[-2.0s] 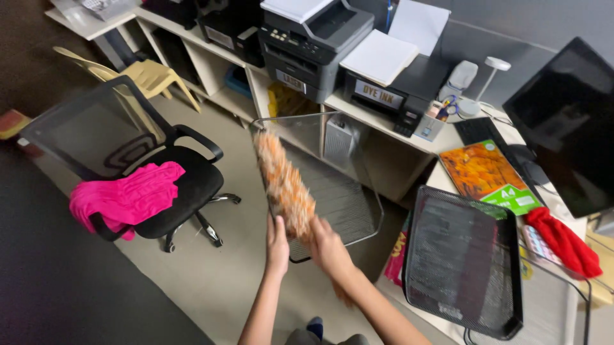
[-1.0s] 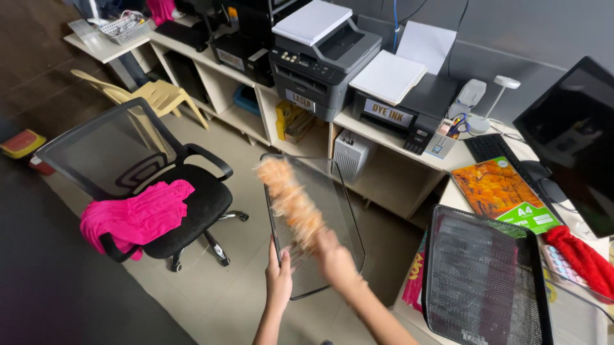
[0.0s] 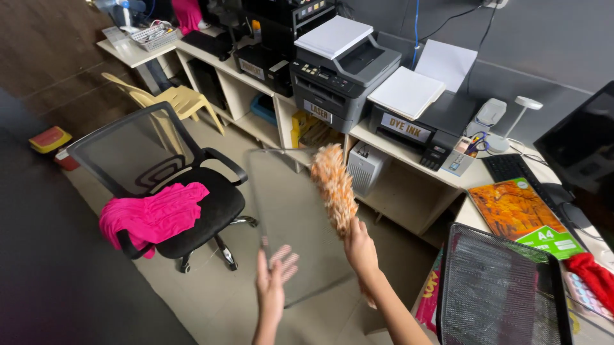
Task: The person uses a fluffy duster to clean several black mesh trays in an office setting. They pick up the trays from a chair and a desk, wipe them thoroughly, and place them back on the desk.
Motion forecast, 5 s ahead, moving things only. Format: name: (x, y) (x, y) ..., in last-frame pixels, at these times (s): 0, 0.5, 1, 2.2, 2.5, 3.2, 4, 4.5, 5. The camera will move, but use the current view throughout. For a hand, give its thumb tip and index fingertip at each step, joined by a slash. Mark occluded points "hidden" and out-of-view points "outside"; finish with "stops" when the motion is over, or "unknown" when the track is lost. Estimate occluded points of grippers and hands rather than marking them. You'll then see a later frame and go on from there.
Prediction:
orange and white fluffy duster: (342, 209) (327, 253) (382, 187) (315, 240) (355, 219) (375, 215) (304, 293) (295, 265) (346, 240)
black mesh tray: (303, 225) (255, 220) (321, 239) (316, 240) (312, 250) (310, 250) (298, 238) (292, 235) (275, 240)
left hand: (276, 259)/(265, 240) (227, 252)/(222, 240) (260, 271)/(264, 252) (276, 256)/(287, 249) (285, 274)/(297, 269) (269, 288)/(285, 276) (253, 251)/(263, 236) (257, 251)/(263, 241) (237, 269)/(251, 254)
right hand: (348, 232)/(352, 221) (353, 285)/(351, 266) (367, 221)/(377, 203) (342, 273)/(340, 250) (365, 242)/(364, 229) (385, 243)/(382, 234) (345, 333)/(333, 308) (320, 298)/(318, 276) (357, 269)/(359, 262)

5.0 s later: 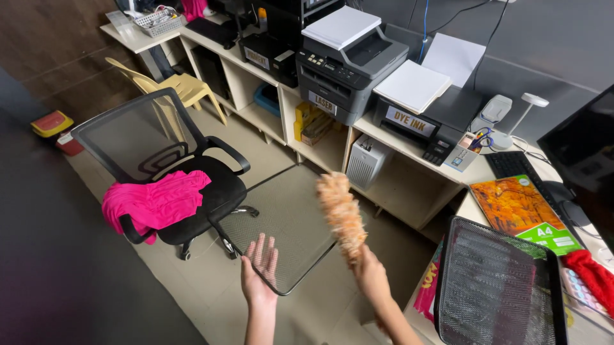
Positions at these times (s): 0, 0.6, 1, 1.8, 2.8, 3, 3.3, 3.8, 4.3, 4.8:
orange and white fluffy duster: (348, 230) (364, 207) (353, 259) outside outside outside outside outside (524, 311) (416, 298)
black mesh tray: (278, 228) (298, 234) (323, 214) outside outside outside outside stops
black mesh tray: (501, 289) (501, 289) (501, 289) (501, 289) (501, 289) (501, 289) (501, 289) (497, 294) (553, 281) (417, 247)
left hand: (240, 255)/(254, 241) (252, 258)/(269, 248) (268, 248)/(278, 235) outside outside outside outside outside/(556, 340) (494, 306)/(492, 285) (356, 282)/(354, 265)
right hand: (358, 259)/(360, 252) (374, 234)/(377, 226) (388, 302)/(384, 285) outside outside outside outside outside outside outside/(461, 320)

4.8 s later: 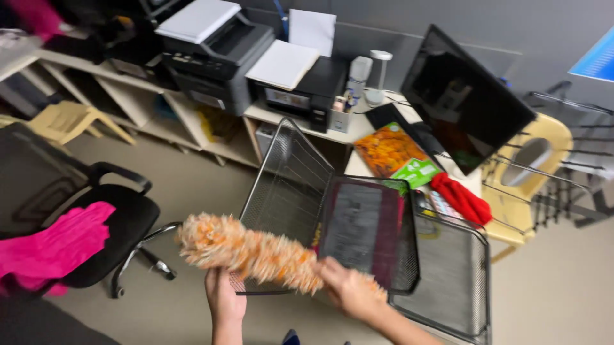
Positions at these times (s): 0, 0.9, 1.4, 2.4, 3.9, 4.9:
orange and white fluffy duster: (273, 259) (243, 178) (260, 179) (275, 150) (215, 263) (228, 276)
black mesh tray: (288, 213) (216, 220) (203, 216) (215, 228) (253, 240) (215, 212)
left hand: (223, 262)/(225, 248) (136, 272)/(149, 251) (122, 272)/(132, 254) (137, 285)/(142, 271) (195, 255)/(212, 241) (172, 237)/(174, 224)
right hand: (329, 285)/(312, 264) (269, 210)/(266, 195) (289, 210)/(283, 194) (287, 191)/(290, 171) (260, 259)/(249, 241) (262, 301)/(249, 276)

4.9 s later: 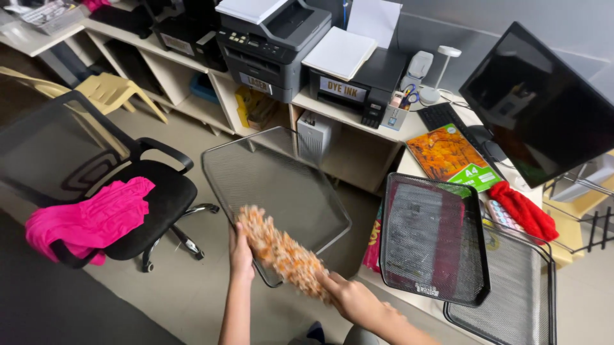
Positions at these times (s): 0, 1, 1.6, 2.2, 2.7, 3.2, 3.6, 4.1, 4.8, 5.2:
orange and white fluffy duster: (297, 266) (322, 284) (372, 266) outside outside (555, 334) (564, 327) (521, 302) (500, 283) (441, 199)
black mesh tray: (275, 199) (268, 169) (369, 195) (520, 274) (500, 280) (489, 280) (477, 270) (510, 273) stops
black mesh tray: (434, 238) (434, 238) (434, 238) (434, 238) (434, 238) (434, 238) (434, 238) (434, 238) (426, 227) (407, 218)
left hand: (240, 221)/(238, 208) (254, 225)/(231, 207) (345, 241)/(327, 224) (505, 262)/(489, 244) (471, 262)/(467, 233) (461, 304)/(462, 281) (450, 309)/(449, 293) (497, 291)/(476, 257) (473, 278)/(476, 254) (388, 238)/(378, 210)
right hand: (332, 295)/(320, 269) (362, 317)/(351, 296) (412, 314)/(405, 286) outside outside outside (550, 344)/(575, 342) (513, 326)/(529, 316) (504, 319)/(511, 302) (453, 245)/(453, 227)

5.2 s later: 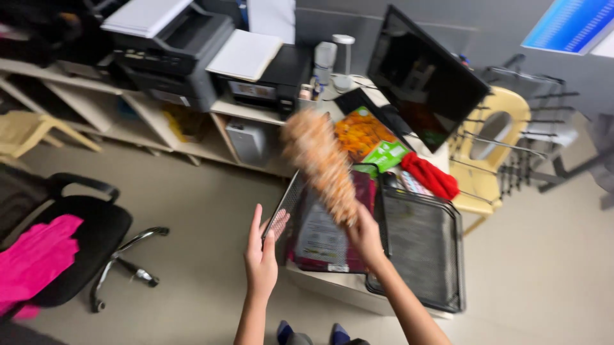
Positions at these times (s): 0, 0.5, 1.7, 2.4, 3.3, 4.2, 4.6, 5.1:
orange and white fluffy duster: (329, 182) (193, 236) (196, 210) (219, 168) (214, 184) (235, 204) (188, 244) (219, 211)
black mesh tray: (302, 206) (207, 218) (170, 209) (174, 218) (164, 228) (183, 236) (192, 214) (187, 216)
left hand: (270, 229)/(259, 204) (132, 274)/(133, 257) (90, 280)/(100, 261) (113, 293)/(117, 274) (108, 318)/(105, 306) (126, 306)/(125, 291) (134, 283)/(136, 269) (130, 289)/(132, 275)
right hand: (346, 222)/(342, 206) (246, 254)/(230, 244) (248, 223)/(226, 209) (235, 199)/(235, 182) (232, 210)/(231, 192) (243, 223)/(245, 211) (235, 263)/(224, 249) (233, 247)/(236, 225)

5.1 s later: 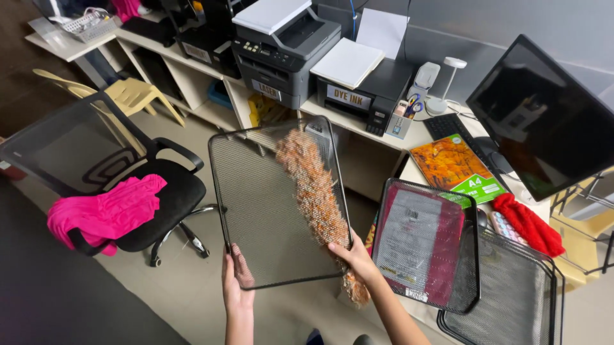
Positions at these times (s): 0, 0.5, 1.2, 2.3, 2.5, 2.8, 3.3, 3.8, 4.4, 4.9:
orange and white fluffy duster: (321, 206) (269, 222) (295, 209) (267, 208) (267, 210) (299, 196) (276, 239) (452, 170) outside outside
black mesh tray: (281, 203) (269, 213) (295, 232) (256, 220) (254, 223) (248, 214) (234, 181) (356, 210) (575, 286) outside
left hand: (225, 257)/(228, 244) (268, 231)/(250, 219) (257, 237)/(260, 220) (225, 232)/(224, 218) (221, 233)/(218, 221) (213, 227)/(213, 210) (205, 222)/(207, 202) (311, 215)/(317, 199) (585, 267)/outside (605, 231)/(607, 223)
right hand: (330, 244)/(332, 223) (296, 271)/(297, 249) (317, 240)/(313, 223) (300, 230)/(299, 222) (302, 232)/(299, 225) (319, 226)/(318, 214) (311, 262)/(306, 249) (446, 220)/(468, 205) outside outside

